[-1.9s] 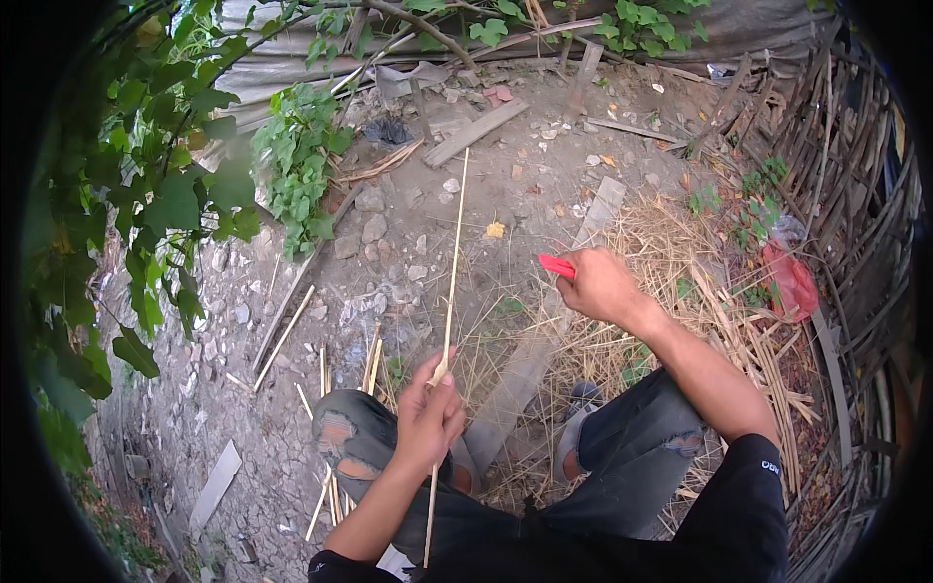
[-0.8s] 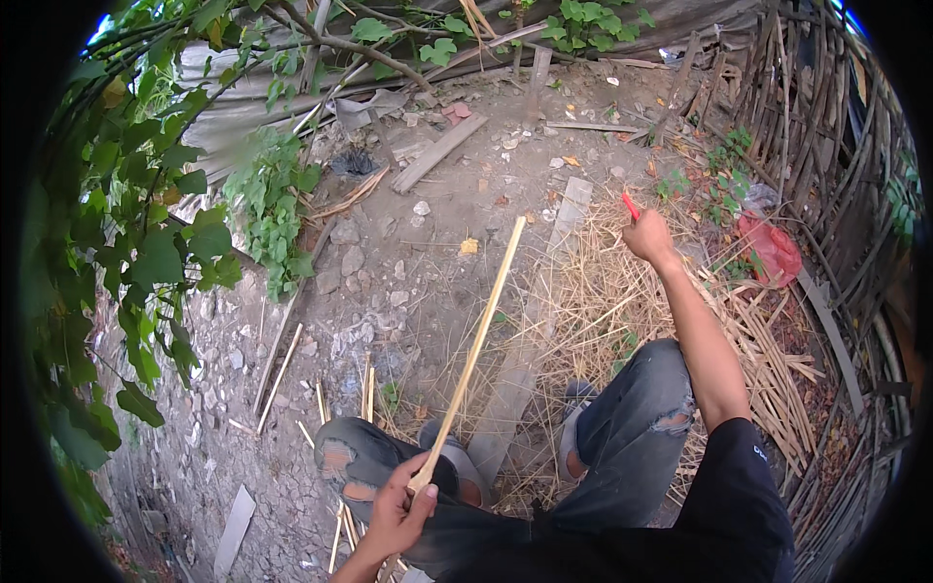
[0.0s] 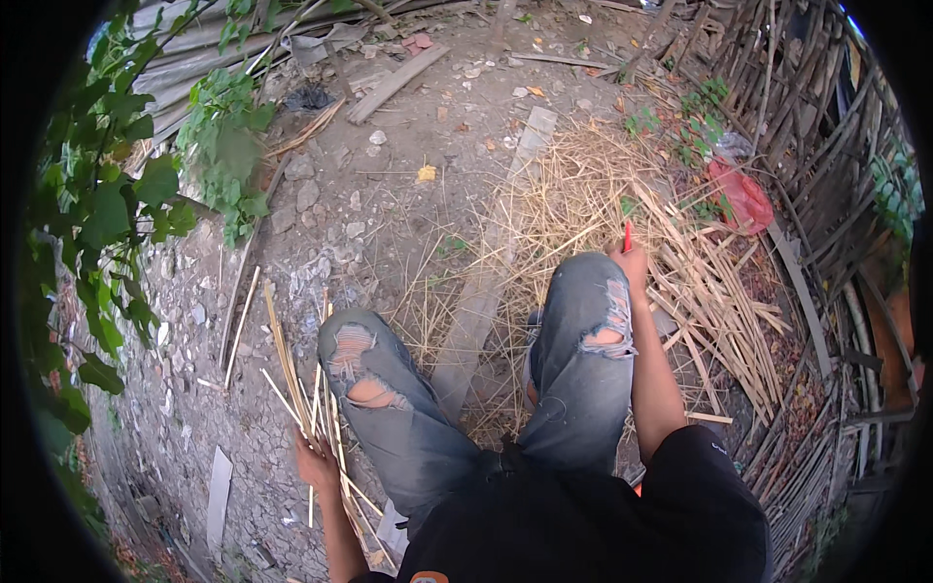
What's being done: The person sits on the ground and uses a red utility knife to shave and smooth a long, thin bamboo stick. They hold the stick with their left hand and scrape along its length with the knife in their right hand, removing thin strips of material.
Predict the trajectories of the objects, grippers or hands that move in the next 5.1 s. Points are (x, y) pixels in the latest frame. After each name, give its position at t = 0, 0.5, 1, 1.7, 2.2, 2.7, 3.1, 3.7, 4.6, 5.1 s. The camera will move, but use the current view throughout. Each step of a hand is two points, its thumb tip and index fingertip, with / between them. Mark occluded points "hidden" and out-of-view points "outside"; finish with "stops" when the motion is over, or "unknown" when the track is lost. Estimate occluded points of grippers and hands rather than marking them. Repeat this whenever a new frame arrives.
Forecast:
red utility knife: (627, 238) (640, 400) (677, 396) (673, 418) (756, 413) (832, 325) (771, 188) (541, 164) (557, 156) (446, 187)
long thin bamboo stick: (302, 408) hidden hidden hidden (332, 380) stops
long flat bamboo stick: (700, 417) (700, 417) (700, 417) (690, 432) (736, 421) (802, 333) (686, 168) (426, 243) (460, 235) (413, 237)
left hand: (320, 439)/(291, 425) (396, 513)/(372, 493) (392, 499)/(372, 478) (386, 480)/(373, 460) (346, 395)/(334, 382) (380, 396)/(371, 387) (365, 408)/(358, 400) (329, 373)/(305, 358) (432, 327)/(432, 314) (407, 315)/(395, 292)
right hand: (610, 247)/(615, 258) (629, 401)/(635, 404) (672, 403)/(676, 400) (672, 427)/(680, 418) (756, 425)/(761, 413) (826, 336)/(829, 340) (750, 194)/(755, 198) (529, 195)/(535, 188) (543, 176)/(551, 155) (432, 217)/(449, 216)

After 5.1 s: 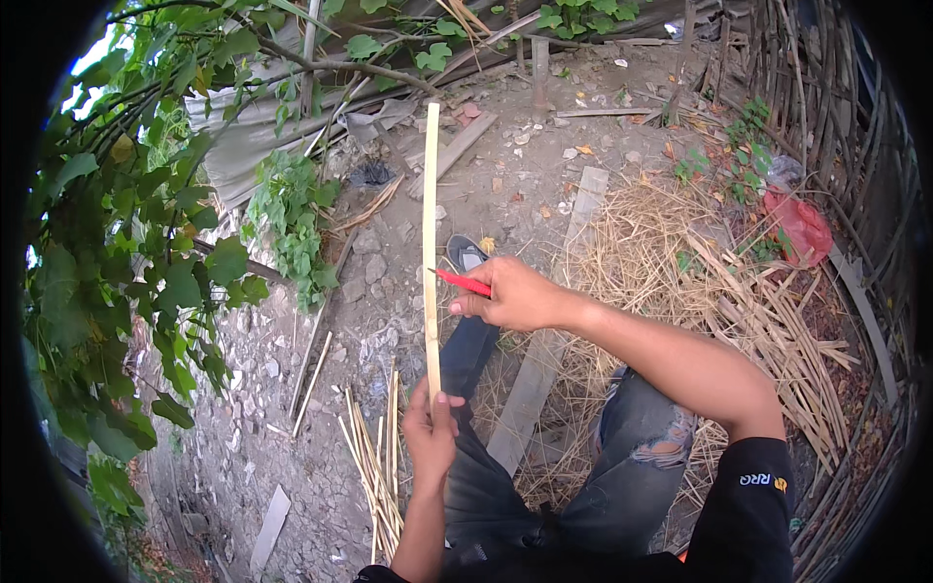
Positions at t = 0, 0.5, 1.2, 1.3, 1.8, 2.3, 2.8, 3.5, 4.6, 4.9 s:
red utility knife: (466, 283) (455, 247) (503, 265) (505, 266) (453, 322) (452, 358) (465, 355) (440, 345) (435, 341) (433, 341)
long flat bamboo stick: (432, 335) (387, 344) (480, 310) (483, 312) (424, 340) (432, 369) (425, 379) (411, 377) (404, 375) (403, 373)
left hand: (444, 395)/(435, 373) (405, 439)/(390, 410) (482, 383)/(485, 345) (484, 378)/(488, 343) (453, 349)/(439, 338) (457, 362)/(450, 365) (435, 345)/(436, 357) (423, 336)/(417, 348) (414, 335)/(413, 342) (414, 334)/(413, 336)
right hand: (454, 313)/(473, 308) (427, 284)/(446, 237) (465, 290)/(479, 290) (470, 287)/(484, 288) (469, 342)/(474, 327) (494, 382)/(499, 366) (679, 516)/(690, 510) outside stops

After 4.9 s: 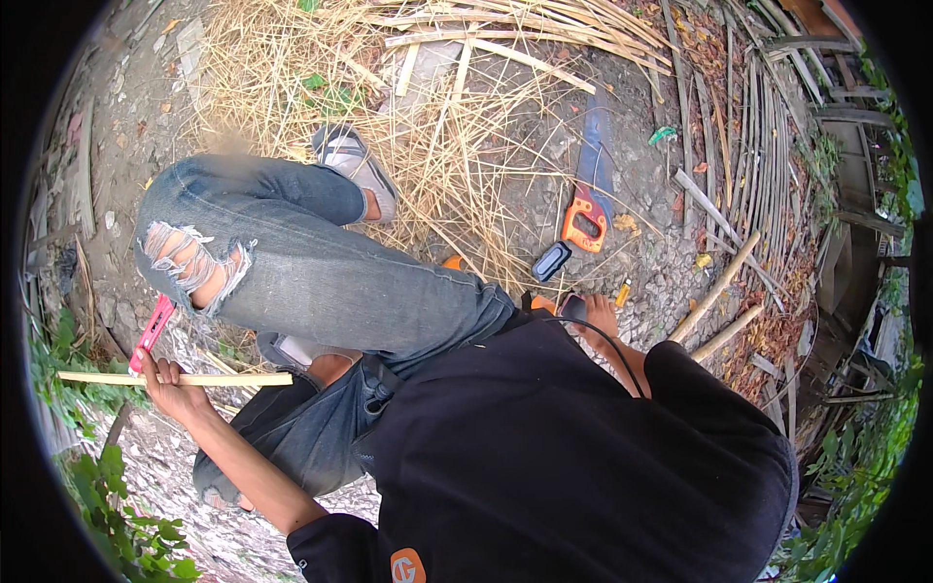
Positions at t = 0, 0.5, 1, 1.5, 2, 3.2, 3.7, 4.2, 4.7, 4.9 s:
right hand: (575, 325)/(584, 295) (574, 325)/(574, 298) (592, 318)/(600, 305) (587, 314)/(599, 305) (585, 312)/(599, 305) (577, 324)/(588, 298) (575, 300)/(589, 297) (591, 312)/(599, 305) (583, 325)/(590, 294) (578, 311)/(587, 298)

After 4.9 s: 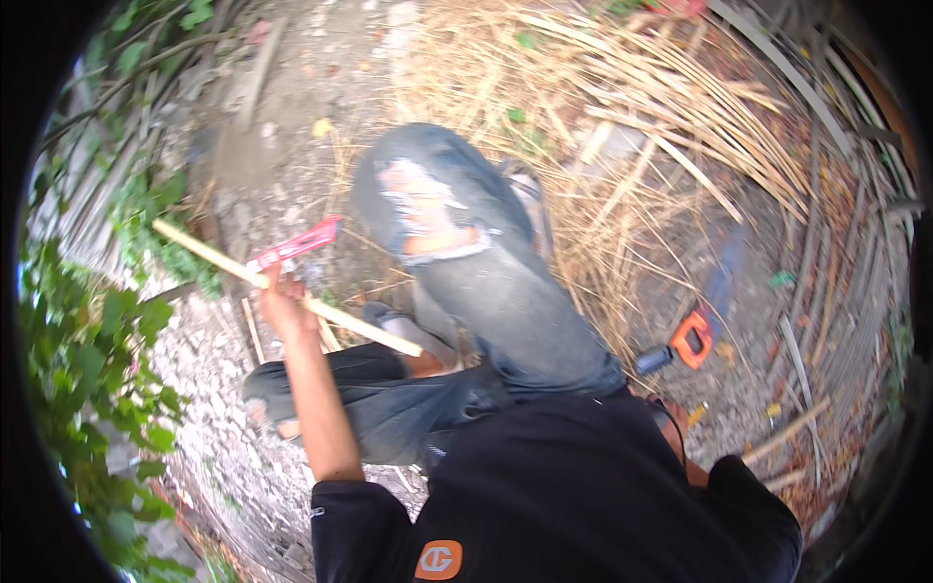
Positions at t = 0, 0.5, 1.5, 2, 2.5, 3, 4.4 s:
red utility knife: (299, 243) (291, 255) (255, 189) (289, 202) (295, 178) (318, 29) (279, 133)
long flat bamboo stick: (283, 289) (256, 294) (225, 256) (253, 218) (277, 240) stops
left hand: (274, 257)/(268, 267) (269, 265)/(259, 282) (229, 250)/(233, 236) (258, 235)/(264, 218) (282, 238)/(284, 219) (275, 259)/(289, 234) (270, 250)/(278, 214)
right hand: (650, 415)/(663, 406) (670, 371)/(678, 366) (266, 207)/(274, 188) (291, 211)/(302, 198) (309, 166)/(318, 156) (320, 50)/(345, 39) (271, 140)/(324, 133)

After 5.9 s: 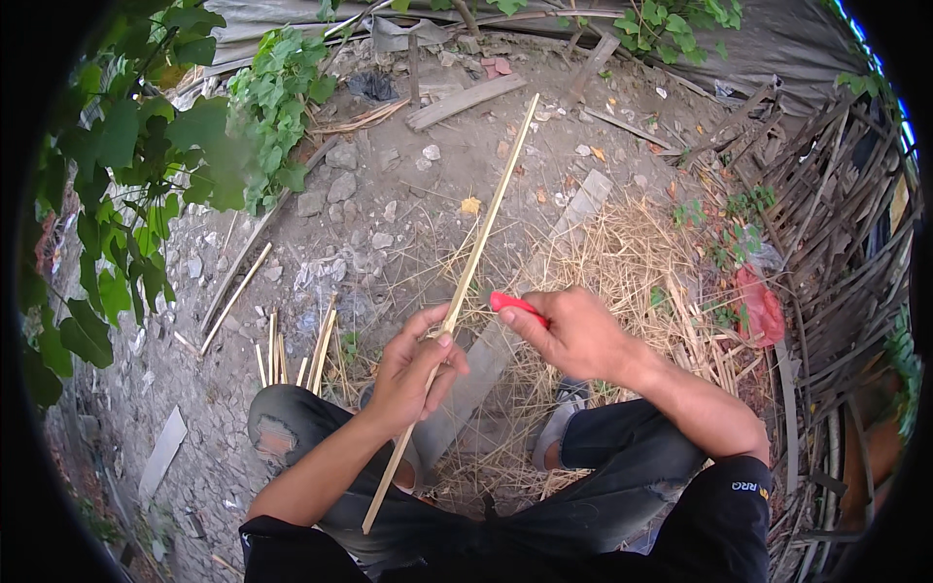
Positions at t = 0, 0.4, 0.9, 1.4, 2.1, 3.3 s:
red utility knife: (518, 308) (496, 307) (692, 224) (498, 328) (638, 230) (667, 217)
long flat bamboo stick: (449, 324) (453, 336) (468, 403) (464, 332) (465, 374) (505, 413)
left hand: (443, 336)/(454, 311) (450, 347)/(464, 326) (454, 408)/(479, 386) (459, 332)/(481, 311) (455, 391)/(473, 369) (488, 443)/(499, 410)
right hand: (505, 316)/(531, 332) (485, 316)/(519, 329) (691, 219)/(688, 258) (487, 335)/(515, 346) (636, 231)/(642, 260) (657, 214)/(660, 252)

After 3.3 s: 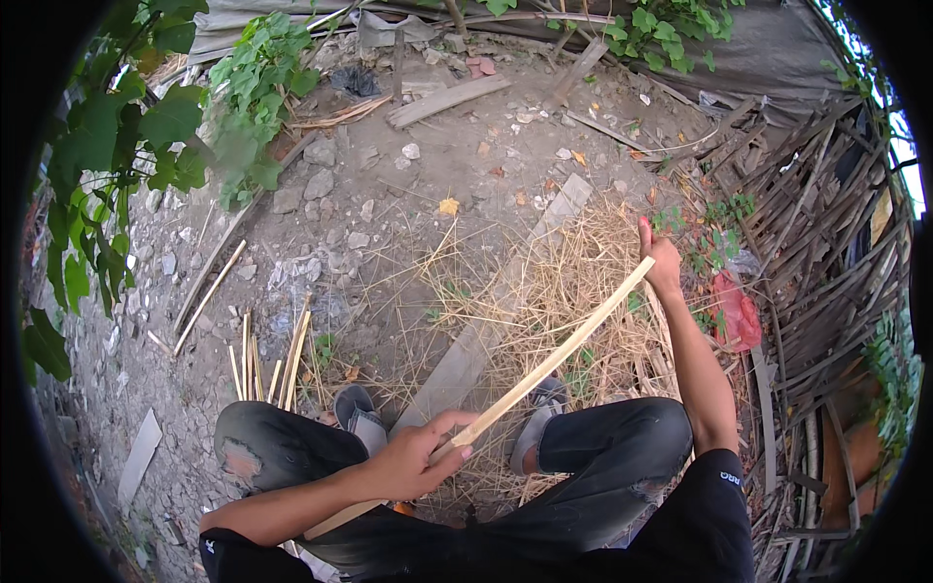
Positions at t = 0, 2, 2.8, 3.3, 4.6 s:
red utility knife: (643, 223) (482, 334) (458, 335) (658, 221) (572, 224)
long flat bamboo stick: (483, 423) (424, 344) (425, 348) (440, 360) (455, 368)
left hand: (467, 454)/(476, 420) (434, 374)/(433, 355) (433, 369)/(431, 350) (432, 405)/(434, 379) (453, 413)/(466, 388)
right hand: (634, 221)/(635, 258) (475, 341)/(500, 347) (451, 346)/(480, 340) (655, 223)/(656, 261) (570, 221)/(582, 252)

